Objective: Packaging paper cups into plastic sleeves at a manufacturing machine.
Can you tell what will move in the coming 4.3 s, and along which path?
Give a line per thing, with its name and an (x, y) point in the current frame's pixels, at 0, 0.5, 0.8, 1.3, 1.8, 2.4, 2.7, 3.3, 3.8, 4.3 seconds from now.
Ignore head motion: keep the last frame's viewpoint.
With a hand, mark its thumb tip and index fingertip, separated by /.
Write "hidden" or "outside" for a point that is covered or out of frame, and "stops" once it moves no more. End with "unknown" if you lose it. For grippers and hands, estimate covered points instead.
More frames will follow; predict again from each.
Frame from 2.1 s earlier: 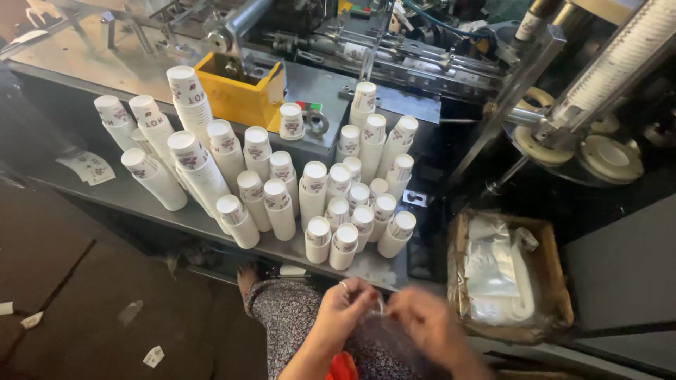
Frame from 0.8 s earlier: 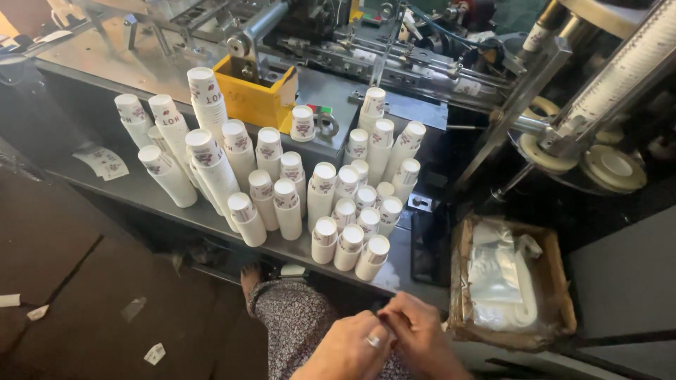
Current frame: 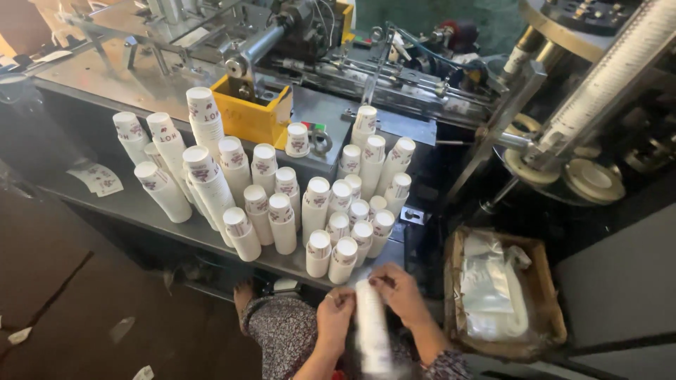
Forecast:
clear plastic sleeve: (371, 325) (388, 359) hidden hidden hidden hidden hidden hidden hidden hidden
short stack of paper cups: (372, 327) (386, 364) hidden hidden hidden hidden hidden hidden hidden hidden
clear plastic sleeve: hidden hidden hidden (481, 287) (424, 339) (362, 353) (366, 358) (392, 342) (378, 259) (363, 334)
short stack of paper cups: (380, 232) (380, 232) (380, 232) (380, 232) (380, 232) (374, 259) (366, 266) (366, 266) (369, 272) (365, 329)
left hand: (353, 300)/(354, 297) (392, 356)/(394, 335) (378, 334)/(382, 330) (359, 321)/(362, 324) (414, 311)/(415, 312) (349, 341)/(348, 341) (356, 346)/(369, 334) (379, 331)/(379, 346) (358, 264)/(361, 262) (357, 305)/(359, 301)
right hand: (372, 287)/(373, 281) (410, 304)/(413, 302) outside/(494, 379) (473, 286)/(473, 284) (432, 330)/(430, 332) (380, 256)/(391, 245) (390, 282)/(393, 270) (386, 323)/(388, 323) (382, 244)/(382, 242) (382, 282)/(380, 282)

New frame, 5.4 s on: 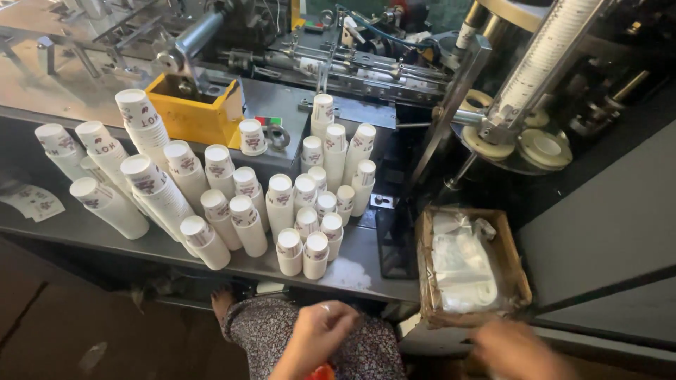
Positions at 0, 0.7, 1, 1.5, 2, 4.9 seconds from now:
clear plastic sleeve: hidden (444, 264) (384, 318) (340, 348) (357, 341) hidden
short stack of paper cups: (332, 234) (332, 234) (332, 234) (333, 236) (343, 258) hidden
left hand: (356, 320)/(359, 318) (353, 293)/(359, 299) (376, 297)/(379, 298) (343, 321)/(336, 323) (348, 323)/(355, 306) unknown
right hand: (483, 355)/(478, 346) (452, 265)/(446, 259) (401, 313)/(396, 311) (340, 234)/(345, 223) (372, 293)/(362, 279) (572, 75)/(586, 70)

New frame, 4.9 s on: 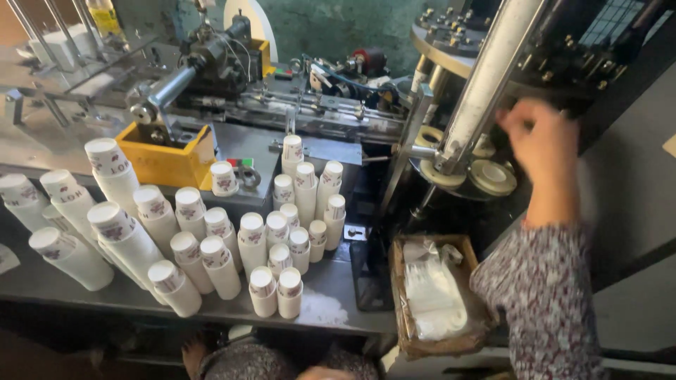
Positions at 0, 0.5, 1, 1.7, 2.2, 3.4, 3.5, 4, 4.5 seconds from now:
long stack of paper cups: (494, 63) outside (522, 75) (351, 280) (342, 284) (383, 185) (368, 179) (372, 254) (354, 279)
medium stack of paper cups: (335, 221) (335, 221) (335, 221) (335, 221) (335, 221) (335, 221) (335, 221) (351, 294) (326, 303)
right hand: (503, 115)/(514, 110) (528, 14)/outside (453, 275)/(455, 246) (382, 271)/(375, 244) (337, 305)/(330, 274) (364, 208)/(371, 189) (352, 200)/(366, 177) (372, 276)/(363, 250) (341, 304)/(337, 270)

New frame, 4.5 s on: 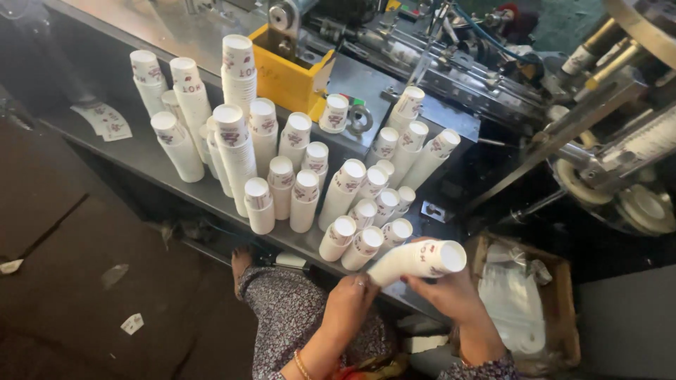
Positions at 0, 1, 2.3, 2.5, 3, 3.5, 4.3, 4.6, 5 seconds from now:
long stack of paper cups: (420, 260) (464, 256) (412, 275) (412, 274) (404, 278) stops
left hand: (378, 290)/(367, 285) (377, 279)/(369, 292) (405, 292)/(398, 304) (404, 288)/(398, 309) (381, 323)/(373, 325) (370, 330)/(367, 330) (361, 336)/(355, 339) (363, 338)/(360, 339) (365, 342)/(360, 345)
right hand: (405, 280)/(411, 247) (432, 271)/(448, 238) (412, 280)/(426, 260) (414, 281)/(428, 262) (409, 191)/(421, 178) (507, 295)/(507, 289) (523, 261)/(519, 259) (525, 269)/(526, 257) (528, 269)/(528, 257)

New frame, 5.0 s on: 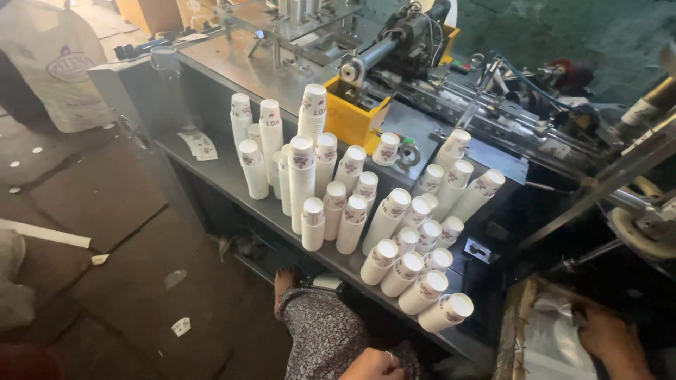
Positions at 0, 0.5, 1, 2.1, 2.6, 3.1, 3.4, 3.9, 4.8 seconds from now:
small green foil packet: hidden hidden hidden (585, 322) (624, 334) (462, 368) outside outside outside
left hand: (398, 373)/(393, 376) (394, 374)/(393, 376) (392, 379)/outside outside outside outside/(371, 374) (363, 349)/(371, 371) (363, 355)/(377, 373) (368, 366)/(373, 372)
right hand: (586, 329)/(586, 316) (575, 325)/(575, 310) (597, 322)/(598, 311) (584, 322)/(598, 322) (621, 337)/(634, 335) unknown

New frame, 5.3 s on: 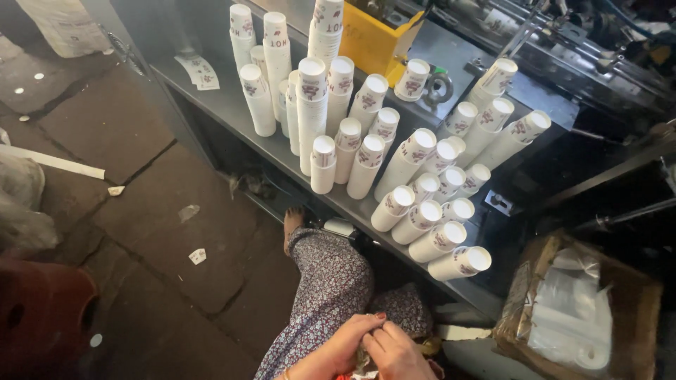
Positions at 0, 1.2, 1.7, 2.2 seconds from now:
small green foil packet: (363, 362) (373, 335) hidden hidden
left hand: (380, 315)/(378, 327) (375, 312)/(383, 326) (372, 352)/(380, 351) (371, 324)/(383, 319)
right hand: (369, 359)/(365, 336) (370, 351)/(372, 338) (373, 350)/(372, 343) (385, 336)/(381, 329)

